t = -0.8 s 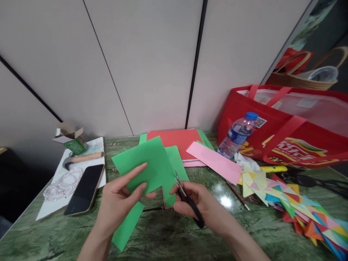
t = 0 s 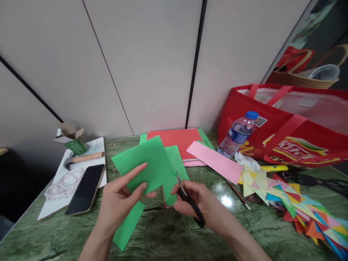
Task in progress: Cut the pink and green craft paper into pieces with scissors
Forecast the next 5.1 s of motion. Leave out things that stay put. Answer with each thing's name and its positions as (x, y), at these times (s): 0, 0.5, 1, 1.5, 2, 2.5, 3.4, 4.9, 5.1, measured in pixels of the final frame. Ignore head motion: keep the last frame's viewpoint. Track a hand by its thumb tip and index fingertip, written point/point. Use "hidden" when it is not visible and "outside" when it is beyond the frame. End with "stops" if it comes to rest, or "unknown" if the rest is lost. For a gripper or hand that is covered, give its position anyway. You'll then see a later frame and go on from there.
green paper square: (146, 166) (146, 166) (145, 166) (146, 166) (146, 166) (146, 166) (147, 167) (153, 170) (153, 170)
left hand: (146, 186)/(143, 166) (146, 187)/(142, 166) (145, 187)/(141, 165) (146, 188)/(143, 166) (146, 186)/(142, 165) (145, 186)/(142, 165) (145, 187)/(142, 165) (154, 188)/(152, 167) (153, 188)/(152, 167)
right hand: (174, 207)/(174, 198) (173, 207)/(174, 197) (173, 206)/(175, 198) (171, 205)/(176, 199) (171, 202)/(176, 199) (173, 206)/(174, 196) (171, 205)/(176, 200) (172, 200)/(178, 197) (172, 200)/(178, 198)

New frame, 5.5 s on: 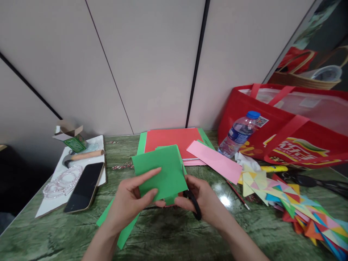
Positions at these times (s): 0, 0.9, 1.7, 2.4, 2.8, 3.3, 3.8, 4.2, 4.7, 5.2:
green paper square: (160, 174) (160, 173) (167, 178) (167, 178) (168, 178) (173, 182) (171, 181) (140, 175) (122, 198) (128, 185)
left hand: (158, 192)/(159, 170) (158, 191)/(158, 169) (164, 195)/(165, 173) (165, 194)/(165, 172) (165, 196)/(166, 172) (169, 199)/(171, 177) (167, 197)/(168, 174) (140, 179)/(142, 172) (112, 203)/(116, 198) unknown
right hand: (173, 201)/(177, 192) (174, 199)/(178, 193) (175, 203)/(178, 185) (175, 201)/(180, 188) (177, 200)/(182, 190) (177, 190)/(178, 180) (183, 180)/(186, 179) (204, 185)/(205, 174) (207, 193)/(206, 177) (180, 209)/(171, 178)

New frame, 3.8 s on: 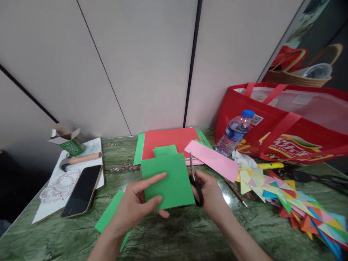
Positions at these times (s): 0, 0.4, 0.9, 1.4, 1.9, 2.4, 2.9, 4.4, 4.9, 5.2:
green paper square: (167, 182) (136, 177) (119, 202) (125, 186) stops
green paper strip: (165, 150) (165, 150) (165, 150) (165, 150) (169, 173) (166, 173) (172, 212) (173, 207) (174, 207) (176, 206)
left hand: (164, 198)/(165, 175) (137, 181)/(140, 174) (110, 206)/(115, 201) unknown
right hand: (181, 180)/(183, 180) (202, 184)/(203, 174) (205, 193)/(204, 176) (179, 210)/(170, 178) (175, 200)/(172, 193) (171, 189)/(168, 192) (171, 190)/(171, 191) (173, 187)/(171, 181) stops

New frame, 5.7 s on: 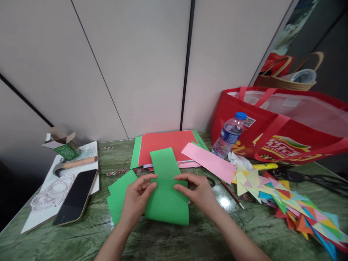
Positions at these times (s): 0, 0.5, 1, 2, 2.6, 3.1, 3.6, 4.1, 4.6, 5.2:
green paper strip: (168, 199) (168, 199) (168, 201) (169, 220) (168, 190) (167, 189) (167, 188) (167, 188) (167, 186) (169, 184)
left hand: (159, 184)/(159, 178) (158, 184)/(158, 178) (159, 185)/(159, 179) (166, 195)/(167, 191) (160, 184)/(160, 177) (160, 185)/(159, 179) (154, 180)/(153, 186) (151, 179)/(150, 183) (158, 181)/(160, 184) (163, 185)/(165, 193)
right hand: (174, 187)/(173, 181) (175, 184)/(174, 181) (175, 185)/(176, 183) (174, 205)/(168, 203) (177, 183)/(175, 179) (177, 182)/(174, 178) (179, 181)/(177, 176) stops

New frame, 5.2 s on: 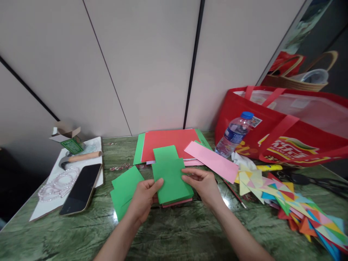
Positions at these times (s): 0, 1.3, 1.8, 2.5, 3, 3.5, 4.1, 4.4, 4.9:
green paper strip: (172, 181) (172, 175) (169, 176) (166, 180) (165, 179) (168, 203) (170, 199) (170, 194) (174, 188)
left hand: (167, 181)/(168, 188) (167, 184)/(169, 185) (164, 181)/(168, 180) (158, 175)/(161, 179) (156, 173)/(160, 176) (170, 197)/(173, 204) (168, 192)/(170, 193) (162, 185)/(164, 185) (158, 182)/(161, 186)
right hand: (182, 178)/(181, 172) (185, 181)/(182, 168) (183, 181)/(180, 168) (180, 186)/(177, 172) (178, 186)/(177, 174) (172, 195)/(164, 192) (182, 185)/(177, 188) (182, 180)/(180, 178) (181, 179)/(181, 183)

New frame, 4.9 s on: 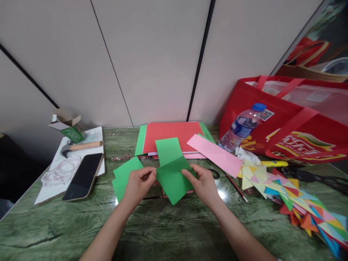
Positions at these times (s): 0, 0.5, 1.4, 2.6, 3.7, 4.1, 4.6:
green paper strip: (176, 179) (128, 180) stops
green paper strip: (169, 150) (169, 150) (169, 150) (171, 166) (175, 187) (190, 189) (181, 190)
left hand: (159, 172)/(162, 176) (115, 168)/(115, 166) (104, 165)/(78, 160) (161, 175)/(162, 170) (169, 180)/(164, 158) (171, 178)/(178, 168) (174, 180)/(170, 165)
right hand: (182, 170)/(182, 175) (180, 185)/(180, 165) (181, 190)/(178, 169) (184, 191)/(178, 175) (184, 198)/(180, 196) (190, 179)/(190, 172) (188, 180)/(192, 160)

